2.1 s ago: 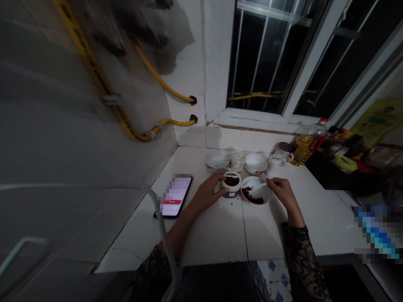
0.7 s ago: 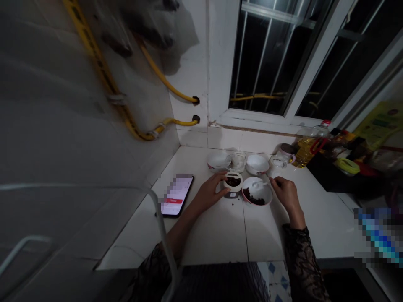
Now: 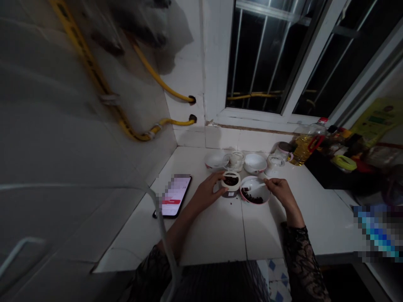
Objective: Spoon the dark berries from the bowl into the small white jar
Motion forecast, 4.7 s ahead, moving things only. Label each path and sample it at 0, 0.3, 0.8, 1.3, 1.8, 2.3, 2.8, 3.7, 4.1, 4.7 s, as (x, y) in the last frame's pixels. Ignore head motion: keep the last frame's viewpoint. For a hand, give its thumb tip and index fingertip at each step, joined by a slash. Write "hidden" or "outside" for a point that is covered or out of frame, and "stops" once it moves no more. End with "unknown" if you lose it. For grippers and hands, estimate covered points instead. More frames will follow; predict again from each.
small white plastic spoon: (258, 187) (257, 185) (258, 185) (242, 180) (261, 187) (255, 190) (259, 186) (258, 184) (243, 179) (257, 186)
right hand: (262, 178)/(267, 189) (264, 177)/(268, 188) (264, 177)/(268, 188) (251, 179)/(249, 184) (267, 179)/(270, 188) (259, 182)/(262, 193) (266, 178)/(268, 189) (266, 175)/(269, 187) (249, 176)/(249, 184) (262, 180)/(263, 188)

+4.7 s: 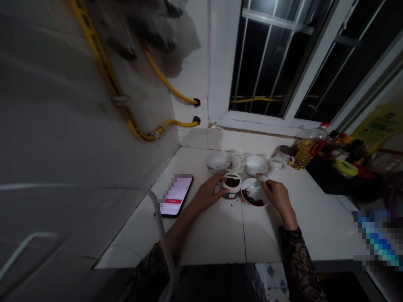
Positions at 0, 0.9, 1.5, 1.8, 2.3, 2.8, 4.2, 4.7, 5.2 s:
small white plastic spoon: (258, 189) (259, 189) (259, 184) (245, 180) (267, 191) (260, 192) (259, 185) (251, 178) (257, 191)
right hand: (262, 183)/(264, 191) (264, 180)/(267, 192) (266, 176)/(269, 188) (252, 178)/(252, 185) (273, 183)/(276, 191) (264, 184)/(271, 194) (267, 177)/(271, 190) (261, 176)/(260, 182) (259, 184)/(264, 194)

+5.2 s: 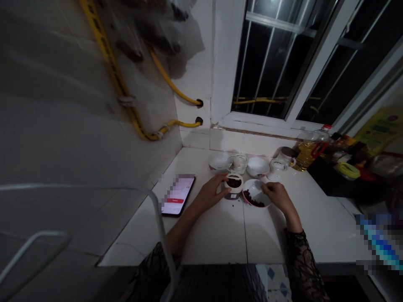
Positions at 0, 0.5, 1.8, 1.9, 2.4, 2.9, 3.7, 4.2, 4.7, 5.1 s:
small white plastic spoon: (259, 192) (261, 190) (244, 178) (242, 180) (242, 181) (262, 185) (260, 190) (260, 189) (250, 178) (256, 178)
right hand: (261, 186)/(265, 195) (267, 182)/(273, 193) (250, 177)/(251, 184) (248, 178)/(249, 185) (248, 178)/(250, 186) (269, 178)/(271, 188) (265, 181)/(270, 193) (267, 182)/(271, 193) (262, 175)/(261, 186) (267, 177)/(265, 186)

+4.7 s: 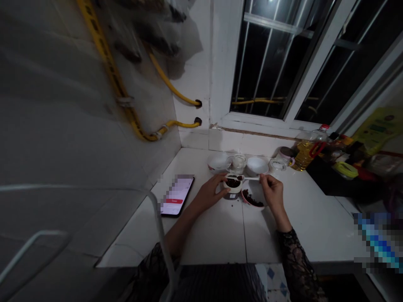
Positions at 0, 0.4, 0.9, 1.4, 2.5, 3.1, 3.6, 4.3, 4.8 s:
small white plastic spoon: (249, 178) (255, 178) (259, 193) (260, 191) (259, 186) (255, 179) (258, 192) (260, 188) (252, 177)
right hand: (261, 175)/(260, 186) (266, 177)/(265, 186) (263, 186)/(267, 196) (265, 184)/(269, 194) (266, 179)/(270, 191) (265, 177)/(264, 186) (260, 183)/(262, 194) (267, 181)/(270, 192) (263, 174)/(262, 185)

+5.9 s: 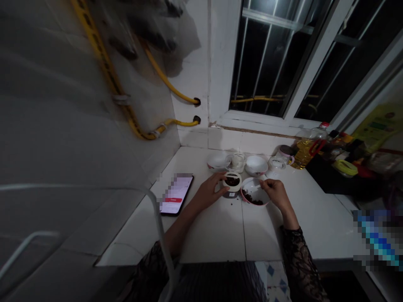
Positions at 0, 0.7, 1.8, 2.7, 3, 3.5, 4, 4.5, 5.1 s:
small white plastic spoon: (258, 190) (257, 186) (257, 180) (265, 189) (258, 192) (261, 188) (259, 187) (259, 186) (248, 176)
right hand: (259, 180)/(263, 191) (265, 178)/(269, 190) (265, 174)/(268, 185) (270, 183)/(273, 192) (260, 185)/(267, 194) (268, 179)/(272, 191) (267, 179)/(270, 190) (267, 178)/(271, 190) (258, 171)/(260, 182)

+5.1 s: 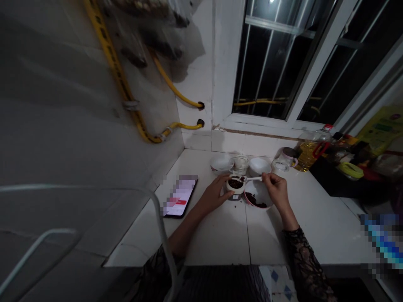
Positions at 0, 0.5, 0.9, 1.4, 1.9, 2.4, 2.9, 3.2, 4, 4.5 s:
small white plastic spoon: (252, 179) (265, 186) (262, 193) (263, 190) (263, 186) (247, 181) (265, 189) (260, 193) (262, 187) (262, 180)
right hand: (262, 174)/(264, 185) (270, 179)/(273, 189) (263, 184)/(267, 194) (269, 181)/(274, 193) (270, 180)/(274, 190) (255, 176)/(255, 187) (271, 181)/(273, 191) (261, 184)/(264, 193) (267, 179)/(272, 191) (270, 174)/(273, 186)

